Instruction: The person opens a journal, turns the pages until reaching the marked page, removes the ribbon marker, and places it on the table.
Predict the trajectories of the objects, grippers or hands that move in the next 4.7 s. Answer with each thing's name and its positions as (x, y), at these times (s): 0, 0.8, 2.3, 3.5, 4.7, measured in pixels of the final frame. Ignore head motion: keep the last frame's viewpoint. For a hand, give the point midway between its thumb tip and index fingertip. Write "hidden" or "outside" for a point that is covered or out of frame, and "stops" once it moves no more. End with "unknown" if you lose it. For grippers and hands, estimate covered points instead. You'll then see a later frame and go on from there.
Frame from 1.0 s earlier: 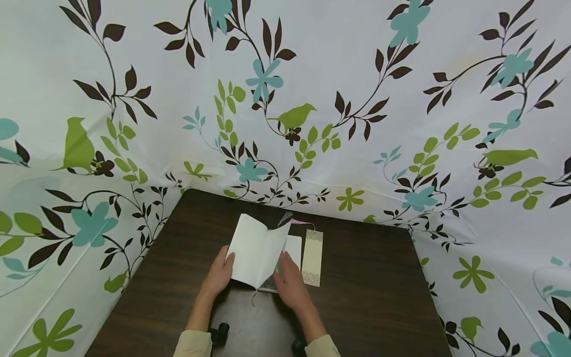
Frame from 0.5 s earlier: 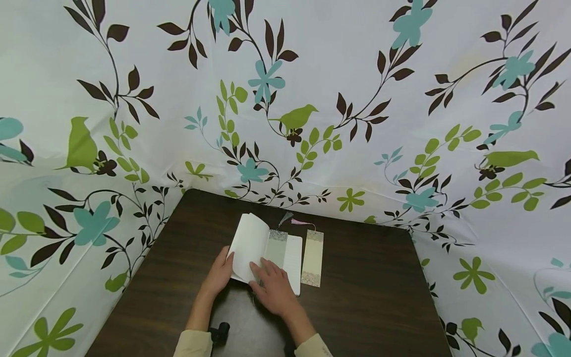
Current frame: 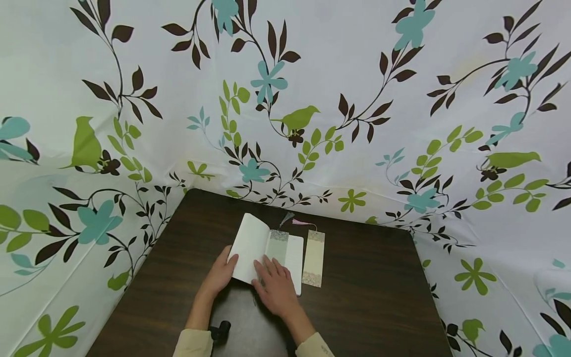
gray-green patterned bookmark: (277, 252) (283, 255) (287, 247) (340, 255) (334, 261)
right hand: (250, 275) (275, 272) (296, 263) (345, 270) (270, 277)

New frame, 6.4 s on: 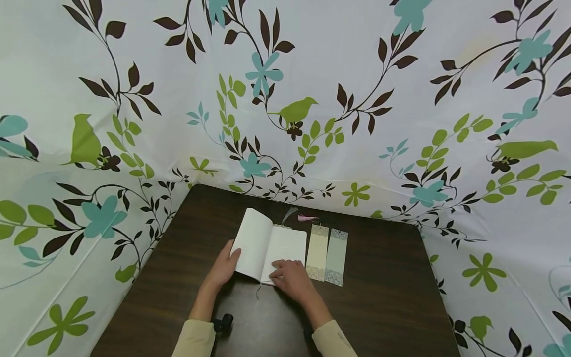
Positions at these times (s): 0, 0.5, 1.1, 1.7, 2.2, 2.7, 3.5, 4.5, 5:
right hand: (267, 283) (278, 284) (296, 258) (258, 264) (251, 274) (271, 272) (273, 277) (284, 272) (287, 255)

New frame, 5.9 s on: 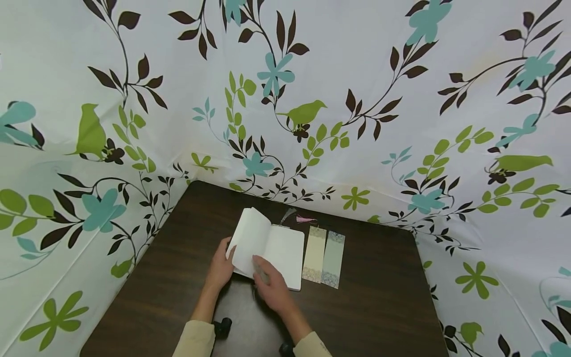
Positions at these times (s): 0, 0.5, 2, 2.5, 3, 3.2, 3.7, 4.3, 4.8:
right hand: (250, 268) (246, 273) (272, 280) (273, 280) (279, 284) (279, 284) (284, 264) (274, 255) (251, 268)

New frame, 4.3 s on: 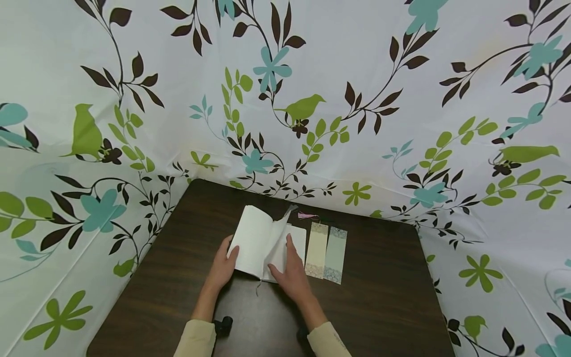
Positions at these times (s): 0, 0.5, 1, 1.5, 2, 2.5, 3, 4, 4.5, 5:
right hand: (276, 252) (252, 265) (250, 267) (276, 253) (267, 268) (266, 275) (270, 277) (288, 256) (261, 267) (247, 277)

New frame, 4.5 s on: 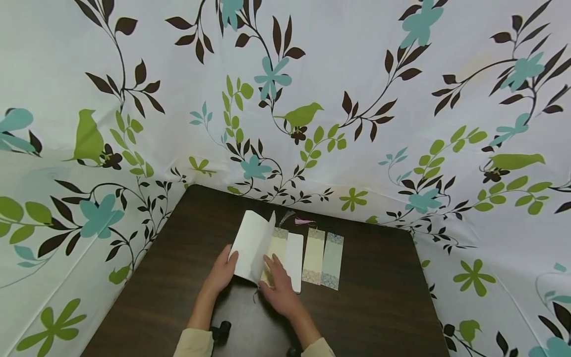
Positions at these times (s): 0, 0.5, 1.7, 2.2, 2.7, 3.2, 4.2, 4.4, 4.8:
cream patterned bookmark: (277, 248) (277, 248) (273, 259) (266, 259) (265, 257) (269, 256) (332, 252) (343, 258) (351, 263)
right hand: (259, 272) (246, 282) (279, 260) (274, 262) (277, 258) (276, 259) (343, 255) (356, 259) (364, 264)

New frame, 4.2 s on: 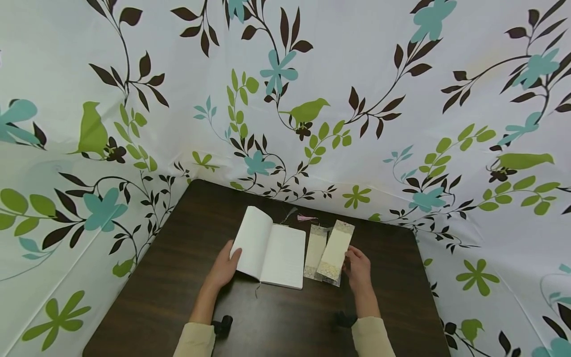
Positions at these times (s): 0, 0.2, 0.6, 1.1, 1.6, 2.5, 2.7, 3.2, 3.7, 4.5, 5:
cream patterned bookmark: (335, 250) (347, 255) (355, 261) stops
right hand: (346, 252) (359, 256) (366, 261) (368, 262) (334, 256) (271, 276) (270, 278) (270, 279) (274, 286) (289, 265) (275, 258)

